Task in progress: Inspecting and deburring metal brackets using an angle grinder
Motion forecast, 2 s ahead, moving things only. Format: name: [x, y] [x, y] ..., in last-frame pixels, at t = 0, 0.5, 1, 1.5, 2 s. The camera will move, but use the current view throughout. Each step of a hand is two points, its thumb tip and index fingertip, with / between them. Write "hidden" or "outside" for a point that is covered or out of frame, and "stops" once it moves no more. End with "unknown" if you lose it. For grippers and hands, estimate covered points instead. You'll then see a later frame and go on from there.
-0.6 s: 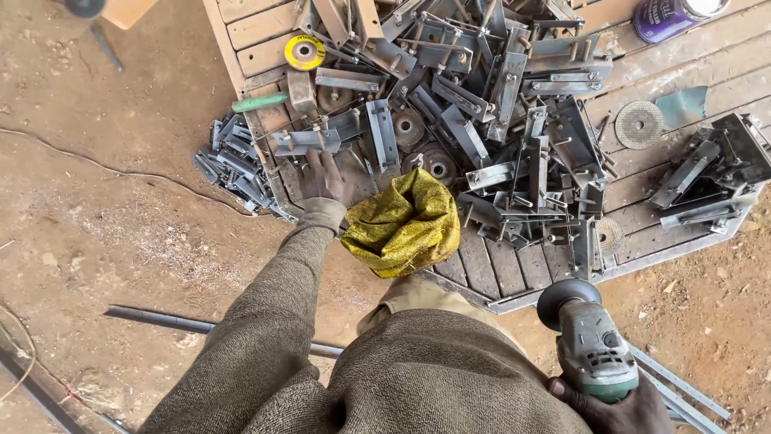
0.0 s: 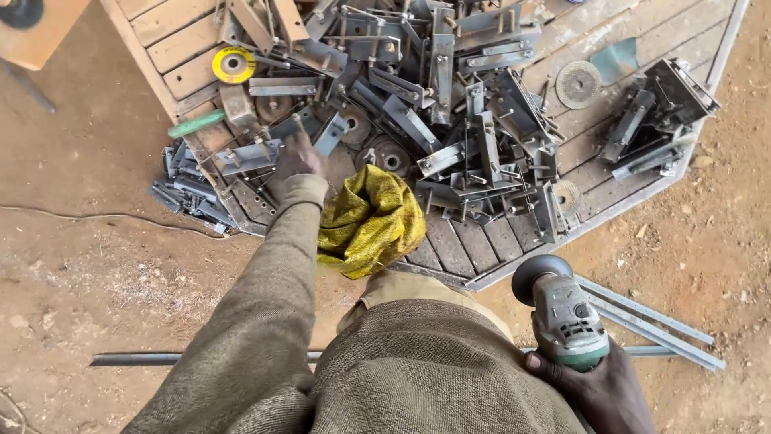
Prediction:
angle grinder: [563, 313] [586, 323] [678, 359] [710, 365] [689, 353]
flat blue-grey metal bracket: [330, 134] [322, 147] stops
dark steel bracket with bolts: [441, 198] [446, 195] [450, 194] [465, 224] [482, 248]
left hand: [324, 156]/[312, 143] [458, 200]/[460, 192] [467, 192]/[483, 178] [486, 245]/[494, 238] [474, 193]/[474, 183]
right hand: [526, 360]/[550, 347] [544, 366]/[574, 349] [643, 401]/[661, 374] [684, 409]/[701, 391] [664, 397]/[681, 371]

